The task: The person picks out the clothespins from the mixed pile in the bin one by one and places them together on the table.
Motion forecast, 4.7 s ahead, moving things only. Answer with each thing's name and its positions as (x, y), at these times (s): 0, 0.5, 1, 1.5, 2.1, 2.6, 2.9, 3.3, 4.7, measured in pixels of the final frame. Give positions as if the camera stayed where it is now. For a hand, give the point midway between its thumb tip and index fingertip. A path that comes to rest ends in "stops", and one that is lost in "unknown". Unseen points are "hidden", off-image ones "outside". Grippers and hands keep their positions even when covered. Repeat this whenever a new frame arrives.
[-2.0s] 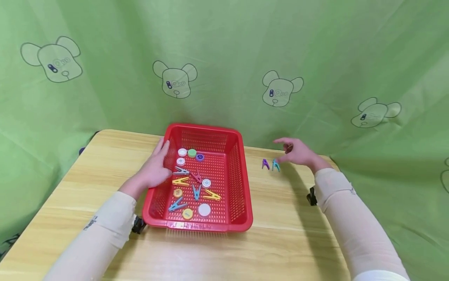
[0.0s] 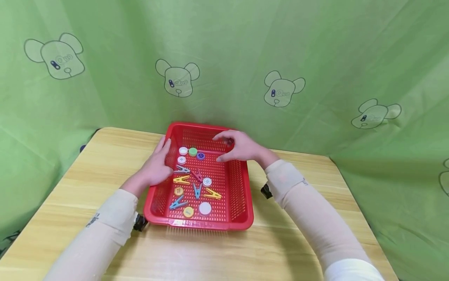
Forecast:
right hand: (226, 150) (218, 155) (212, 160) (213, 162) (211, 167) (211, 170) (210, 171) (210, 173) (210, 175)

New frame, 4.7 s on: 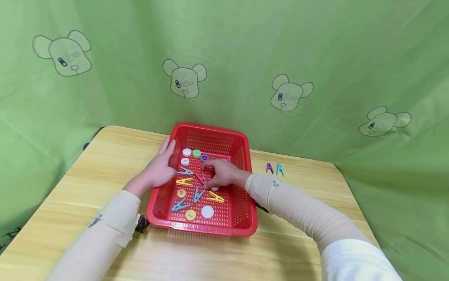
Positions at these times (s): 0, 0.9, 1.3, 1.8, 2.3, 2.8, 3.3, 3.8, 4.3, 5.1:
red clothespin: (201, 179) (202, 171) (202, 171) (205, 164) (212, 157) (218, 152) (228, 147) (238, 146) (251, 146) (267, 148)
right hand: (214, 177) (214, 171) (214, 171) (218, 165) (225, 158) (232, 153) (241, 151) (249, 148) (262, 149) (279, 151)

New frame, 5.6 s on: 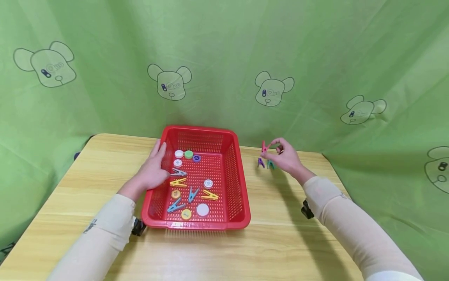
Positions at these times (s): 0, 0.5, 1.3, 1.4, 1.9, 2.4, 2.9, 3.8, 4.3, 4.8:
red clothespin: (264, 148) (272, 151) (283, 157) (283, 157) (285, 162) (285, 167) (284, 170) stops
right hand: (276, 150) (284, 154) (294, 159) (294, 160) (297, 164) (297, 169) (295, 172) (291, 170) (295, 174) (297, 176)

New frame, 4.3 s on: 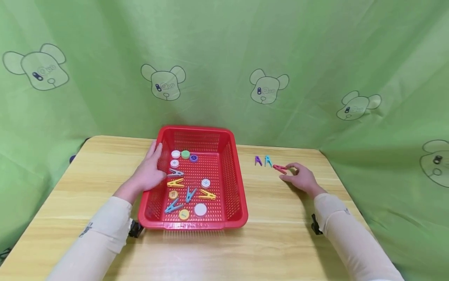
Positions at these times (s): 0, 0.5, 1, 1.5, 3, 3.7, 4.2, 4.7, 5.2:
right hand: (293, 172) (294, 173) (291, 169) (290, 167) (289, 162) (273, 154) (259, 154) (246, 157) (234, 166)

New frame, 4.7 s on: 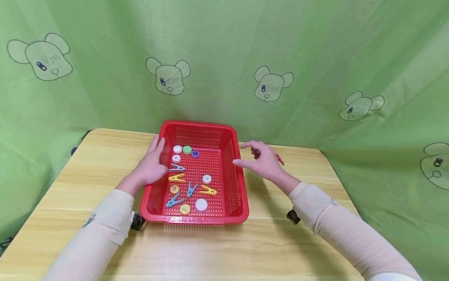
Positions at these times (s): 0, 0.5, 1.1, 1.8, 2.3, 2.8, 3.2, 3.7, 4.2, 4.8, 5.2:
right hand: (248, 154) (236, 163) (224, 170) (218, 180) (219, 185) (217, 188) (217, 190) (217, 191) (218, 190) (217, 189) (215, 183)

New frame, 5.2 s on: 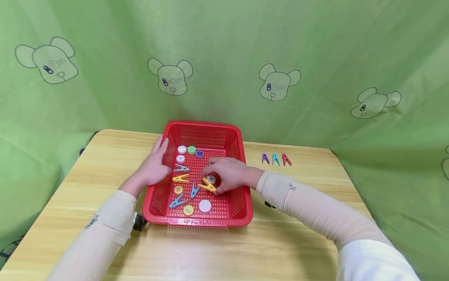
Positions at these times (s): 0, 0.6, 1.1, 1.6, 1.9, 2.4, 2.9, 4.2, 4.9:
yellow clothespin: (208, 185) (207, 179) (216, 175) (225, 171) (231, 171) (241, 168) (253, 170) (268, 177) (266, 179)
right hand: (218, 185) (220, 178) (229, 175) (238, 172) (243, 171) (255, 170) (267, 172) (281, 180) (279, 181)

